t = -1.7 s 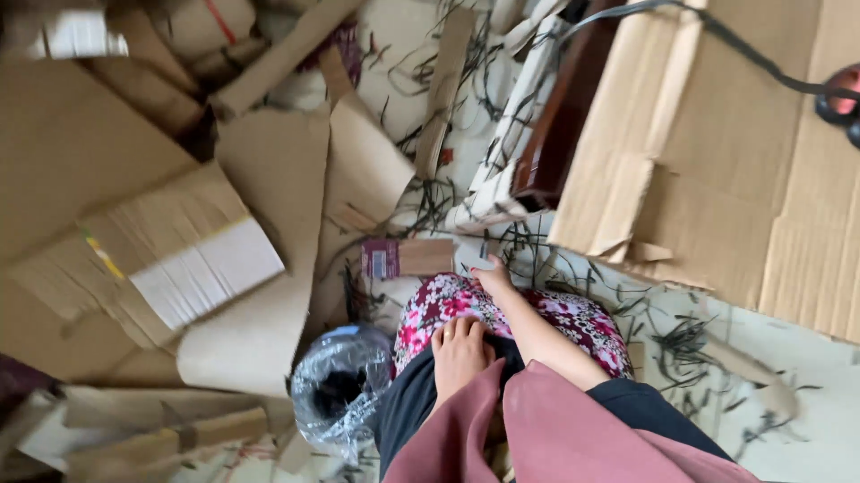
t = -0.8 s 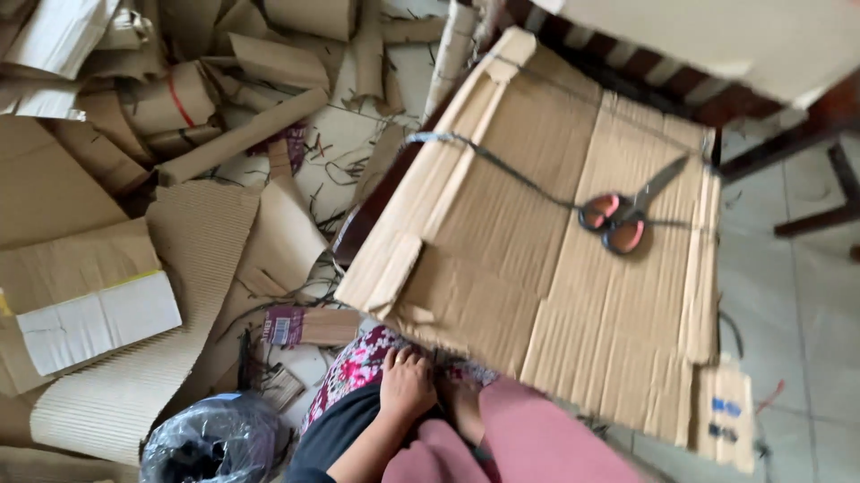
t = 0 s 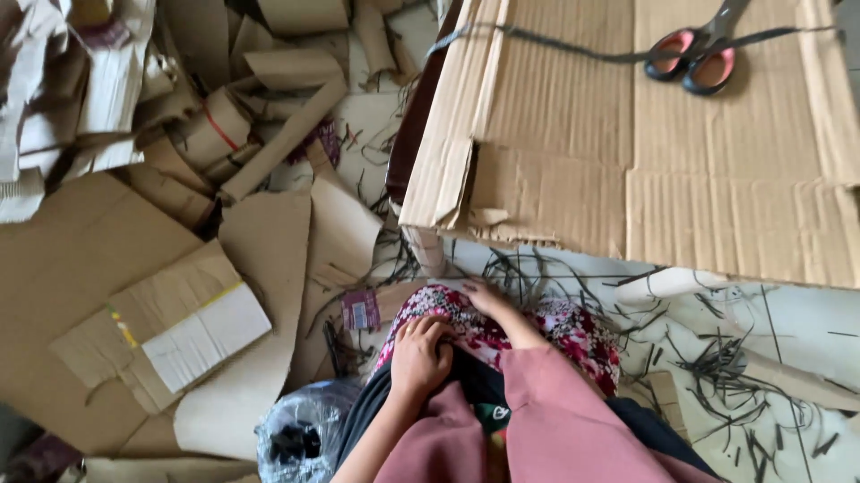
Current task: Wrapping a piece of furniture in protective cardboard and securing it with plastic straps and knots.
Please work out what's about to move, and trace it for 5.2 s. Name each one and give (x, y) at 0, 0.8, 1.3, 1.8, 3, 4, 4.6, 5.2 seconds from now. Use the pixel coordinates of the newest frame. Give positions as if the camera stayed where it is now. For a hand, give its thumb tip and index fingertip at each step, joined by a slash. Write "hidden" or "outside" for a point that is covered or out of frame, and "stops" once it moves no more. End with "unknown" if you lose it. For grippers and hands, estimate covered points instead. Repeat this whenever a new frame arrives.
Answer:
black plastic strap: (591, 54) (569, 24) (609, 30) (569, 49) (550, 96) (589, 99) (640, 17) (657, 47)
left hand: (447, 350)/(453, 337) (556, 324)/(559, 315) (551, 315)/(554, 310) (584, 283)/(588, 272) (601, 416)/(619, 403) (575, 120)/(576, 92) (512, 145)/(507, 148) (558, 143)/(560, 134)
right hand: (462, 286)/(461, 284) (650, 335)/(661, 324) (633, 277)/(621, 277) (642, 278)/(627, 269) (701, 266)/(696, 264) (856, 200)/(837, 177) (731, 156)/(766, 100) (657, 109)/(696, 47)

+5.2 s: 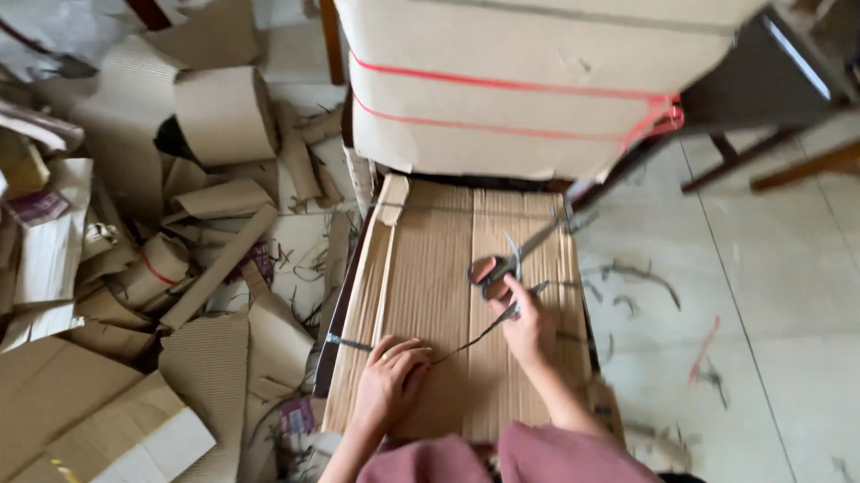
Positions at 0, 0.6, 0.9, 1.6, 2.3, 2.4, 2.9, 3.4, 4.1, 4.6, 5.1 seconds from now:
black plastic strap: (464, 346) (450, 321) (476, 340) (480, 334) (468, 332) (470, 333) (459, 324) (469, 336) (473, 336) (466, 334) (465, 335)
left hand: (426, 365)/(428, 358) (520, 309)/(526, 311) (568, 330)/(571, 326) (567, 345)/(588, 336) (561, 316)/(570, 307) (561, 315)/(570, 308) (548, 336)/(574, 295) (586, 351)/(590, 344) (554, 388)/(547, 396) (573, 348)/(590, 344) (580, 336)/(582, 332)
right hand: (494, 304)/(509, 278) (622, 311)/(602, 297) (613, 334)/(592, 314) (600, 357)/(620, 308) (587, 345)/(583, 343) (570, 347)/(579, 329) (575, 340)/(570, 339) (590, 344)/(579, 337) (588, 329)/(593, 328) (588, 332)/(590, 331) (593, 333)/(597, 336)

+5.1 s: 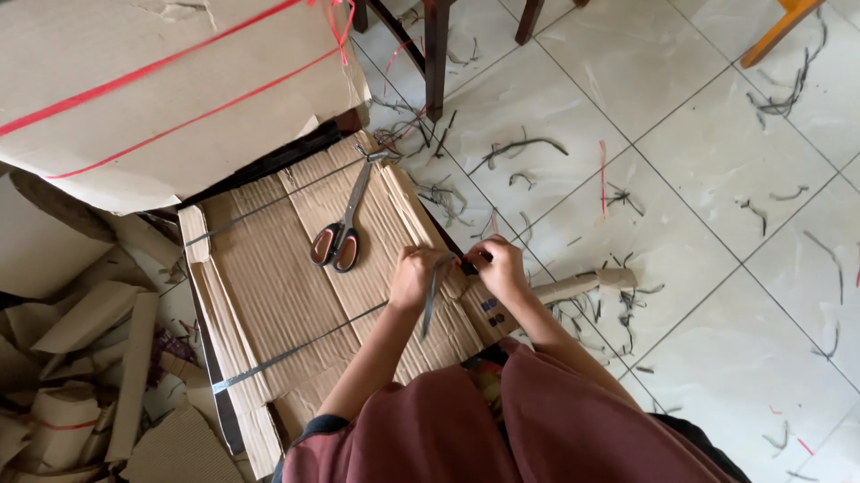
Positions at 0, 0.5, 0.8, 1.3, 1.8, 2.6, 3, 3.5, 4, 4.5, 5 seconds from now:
left hand: (453, 265)/(454, 260) (458, 269)/(456, 270) (456, 263)/(447, 273) (452, 260)/(442, 273) (453, 267)/(451, 254) (459, 270)/(453, 262) (457, 270)/(452, 263) (449, 274)/(450, 266) (442, 269)/(443, 267) (435, 270)/(437, 268) (439, 298)/(443, 300)
right hand: (468, 255)/(470, 256) (463, 246)/(464, 251) (470, 255)/(473, 254) (461, 272)/(459, 266) (453, 271)/(457, 261) (459, 268)/(460, 272) (458, 268)/(455, 265) (465, 264)/(466, 260) (467, 258)/(470, 264) (469, 251)/(473, 256) (472, 248)/(474, 245)

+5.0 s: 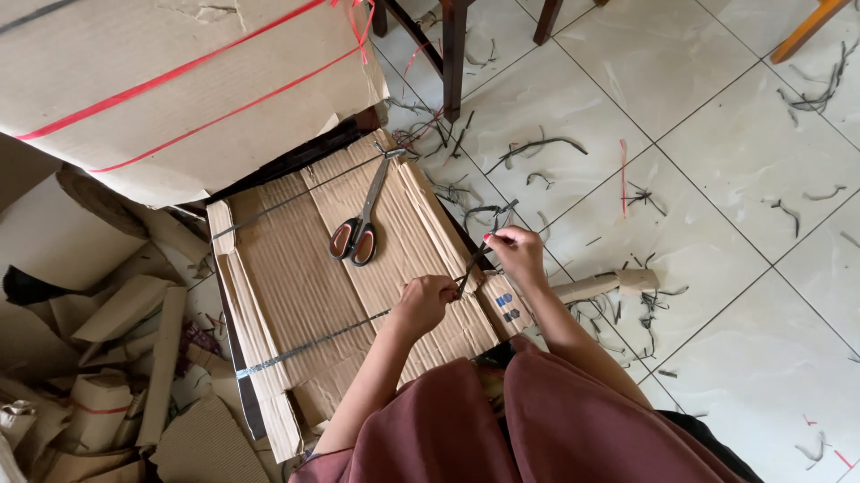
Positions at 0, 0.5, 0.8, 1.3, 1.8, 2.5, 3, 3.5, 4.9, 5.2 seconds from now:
black and red scissors: (364, 220) (364, 220) (356, 212) (378, 224) (515, 218) (514, 295) (508, 290) (500, 297) (497, 287) (502, 280)
black plastic strap: (368, 319) (362, 318) (342, 310) (336, 304) (363, 308) stops
left hand: (454, 292)/(458, 294) (450, 291)/(449, 282) (444, 287)/(438, 287) (451, 297)/(439, 288) (464, 262)/(450, 239) (466, 259)/(463, 257) stops
right hand: (487, 242)/(489, 240) (482, 230)/(493, 225) (344, 257)/(329, 229) (391, 253)/(406, 237) (526, 253)/(532, 243) (529, 313)/(530, 341) (527, 290)/(508, 326) (500, 315)/(511, 351) (505, 285)/(492, 322) (517, 276)/(496, 317)

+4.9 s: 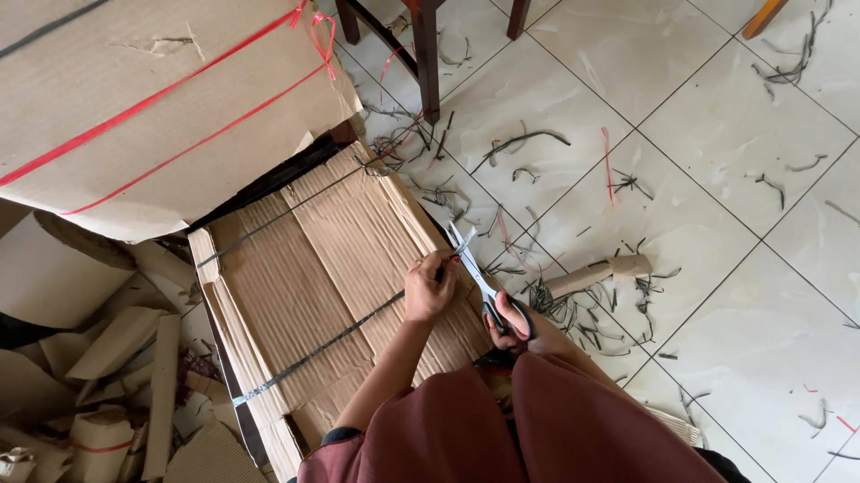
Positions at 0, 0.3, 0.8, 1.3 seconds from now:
black and red scissors: (486, 288) (491, 282) (483, 277) (412, 255)
left hand: (455, 264)/(453, 260) (455, 261)/(451, 257) (440, 297)/(427, 268) (375, 330)/(360, 308)
right hand: (495, 285)/(486, 323) (506, 275)/(489, 318) (467, 288)/(492, 265) (438, 268)/(441, 244)

